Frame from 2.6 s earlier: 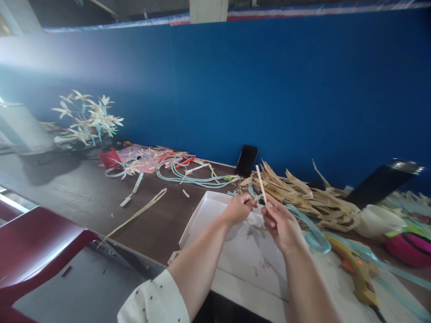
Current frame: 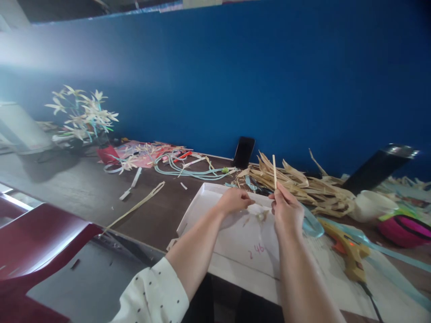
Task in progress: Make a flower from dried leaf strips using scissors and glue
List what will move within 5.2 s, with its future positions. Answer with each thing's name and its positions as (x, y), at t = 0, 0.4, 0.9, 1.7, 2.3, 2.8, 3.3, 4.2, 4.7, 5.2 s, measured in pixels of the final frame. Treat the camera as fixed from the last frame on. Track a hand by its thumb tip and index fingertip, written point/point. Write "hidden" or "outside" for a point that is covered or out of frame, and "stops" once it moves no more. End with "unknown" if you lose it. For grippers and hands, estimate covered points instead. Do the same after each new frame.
thin pale stick: (275, 173) (270, 174) (278, 171) (262, 177) (261, 179) (268, 176) (259, 178) (244, 181) (243, 178) (241, 175)
small dried leaf petal: hidden hidden (241, 205) (254, 195) (254, 196) (254, 195) (255, 195) (250, 195) (251, 192) (249, 189)
left hand: (253, 200)/(248, 204) (246, 198)/(245, 202) (238, 207)/(239, 208) (256, 197)/(251, 198) (253, 197)/(250, 198) (252, 197)/(251, 198) (255, 196)/(252, 200) (251, 192)/(250, 195) (252, 189)/(250, 198) (249, 189)/(247, 196)
right hand: (275, 188)/(278, 183) (271, 188)/(271, 183) (278, 187)/(271, 181) (256, 194)/(257, 194) (256, 195)/(254, 196) (259, 193)/(259, 195) unknown

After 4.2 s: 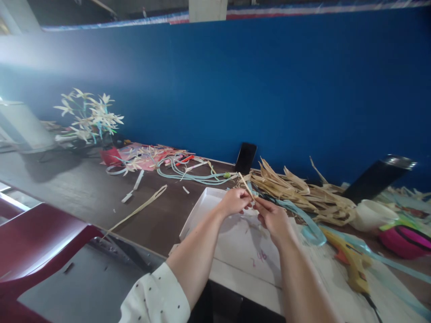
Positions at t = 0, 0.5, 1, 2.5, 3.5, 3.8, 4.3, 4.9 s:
thin pale stick: (246, 187) (246, 184) (244, 181) (251, 183) (248, 182) (248, 183) (262, 179) (248, 182)
right hand: (255, 202)/(254, 196) (255, 201)/(254, 195) (255, 200)/(253, 194) (258, 201)/(255, 193) (257, 201)/(254, 194) (256, 199)/(254, 193) (265, 198)/(264, 189) (256, 199)/(256, 194)

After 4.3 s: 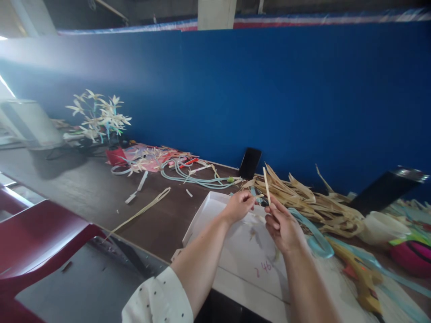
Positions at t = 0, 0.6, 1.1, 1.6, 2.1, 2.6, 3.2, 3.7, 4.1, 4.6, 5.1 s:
thin pale stick: (267, 186) (252, 188) (276, 189) (284, 190) (283, 189) (277, 188) (272, 189) (282, 189) (288, 191) (284, 189) (251, 190)
small dried leaf petal: hidden hidden hidden hidden hidden (251, 208) (261, 203) (262, 207) (264, 206) (263, 204) (257, 202)
left hand: (254, 198)/(255, 204) (254, 204)/(252, 209) (256, 204)/(254, 210) (257, 209)/(252, 214) (244, 225)/(244, 225) (254, 207)/(252, 208) (260, 203)/(257, 205) (258, 206)/(259, 206) (263, 207)/(261, 200) (261, 204)/(261, 206) (255, 200)/(256, 203)
right hand: (270, 206)/(268, 195) (261, 206)/(260, 201) (275, 206)/(275, 198) (282, 209)/(285, 199) (281, 207)/(282, 200) (278, 205)/(276, 201) (271, 204)/(267, 202) (271, 204)/(271, 206) (274, 203)/(276, 207) (272, 202)/(270, 203) (261, 205)/(261, 196)

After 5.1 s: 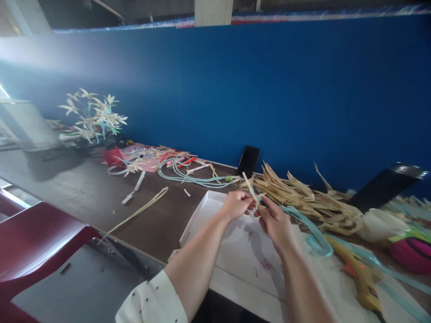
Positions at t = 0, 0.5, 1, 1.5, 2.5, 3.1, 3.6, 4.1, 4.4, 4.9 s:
thin pale stick: (250, 188) (250, 189) (250, 189) (279, 189) (262, 190) (256, 192) (269, 187) (277, 187) (282, 187) (251, 188)
small dried leaf petal: (256, 201) (257, 206) (255, 204) (252, 211) hidden hidden hidden hidden hidden hidden
small dried leaf petal: hidden hidden hidden hidden (255, 211) (257, 208) (263, 211) (264, 210) (259, 207) (256, 206)
left hand: (254, 199)/(255, 202) (255, 204)/(254, 208) (253, 201)/(253, 205) (252, 209)/(252, 212) (254, 212)/(253, 213) (258, 213)/(257, 203) (265, 215)/(262, 215) (260, 205)/(258, 207) (258, 202)/(256, 205) (257, 202)/(257, 203)
right hand: (260, 204)/(260, 195) (262, 206)/(260, 199) (259, 207)/(257, 198) (278, 203)/(280, 197) (267, 204)/(264, 200) (259, 207)/(255, 208) (268, 203)/(267, 206) unknown

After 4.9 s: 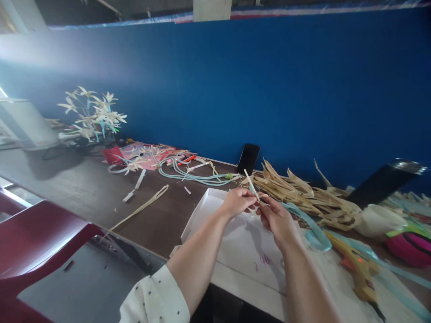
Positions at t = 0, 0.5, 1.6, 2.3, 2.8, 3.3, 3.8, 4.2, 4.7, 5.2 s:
thin pale stick: (251, 185) (252, 185) (300, 185) (318, 182) (320, 182) (344, 196) (334, 192) (326, 189) (320, 186) (311, 185)
left hand: (257, 199)/(257, 199) (253, 203)/(254, 205) (250, 204)/(250, 207) (253, 211)/(251, 211) (253, 209)/(254, 210) (268, 226)/(271, 224) (268, 225)/(265, 222) (280, 235)/(278, 225) (255, 199)/(254, 200) (251, 211)/(254, 211)
right hand: (261, 201)/(258, 195) (263, 202)/(261, 197) (294, 199)/(297, 194) (306, 199)/(304, 195) (307, 200)/(304, 196) (325, 208)/(325, 204) (318, 204)/(317, 201) (311, 202)/(309, 199) (306, 201)/(304, 198) (301, 200)/(298, 199)

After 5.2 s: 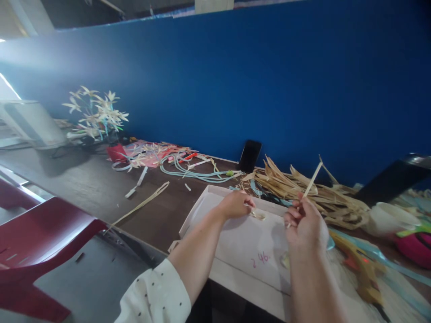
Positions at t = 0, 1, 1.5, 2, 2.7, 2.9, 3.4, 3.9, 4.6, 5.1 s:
thin pale stick: (312, 181) (375, 202) (357, 190) (341, 179) (284, 172) (267, 177) (263, 177) (250, 180) (256, 181) (264, 183)
small dried leaf petal: hidden hidden hidden (274, 217) (255, 195) (255, 196) (254, 193) (256, 197) (258, 197) (244, 180)
left hand: (251, 208)/(254, 208) (258, 208)/(260, 208) (298, 278)/(282, 253) (274, 216)/(271, 216) (254, 198)/(254, 196) (253, 195)/(252, 194) (254, 193)/(251, 190) (257, 194)/(253, 190) (258, 192)/(254, 194) (243, 182)/(243, 183)
right hand: (301, 196)/(298, 195) (350, 210)/(353, 206) unknown

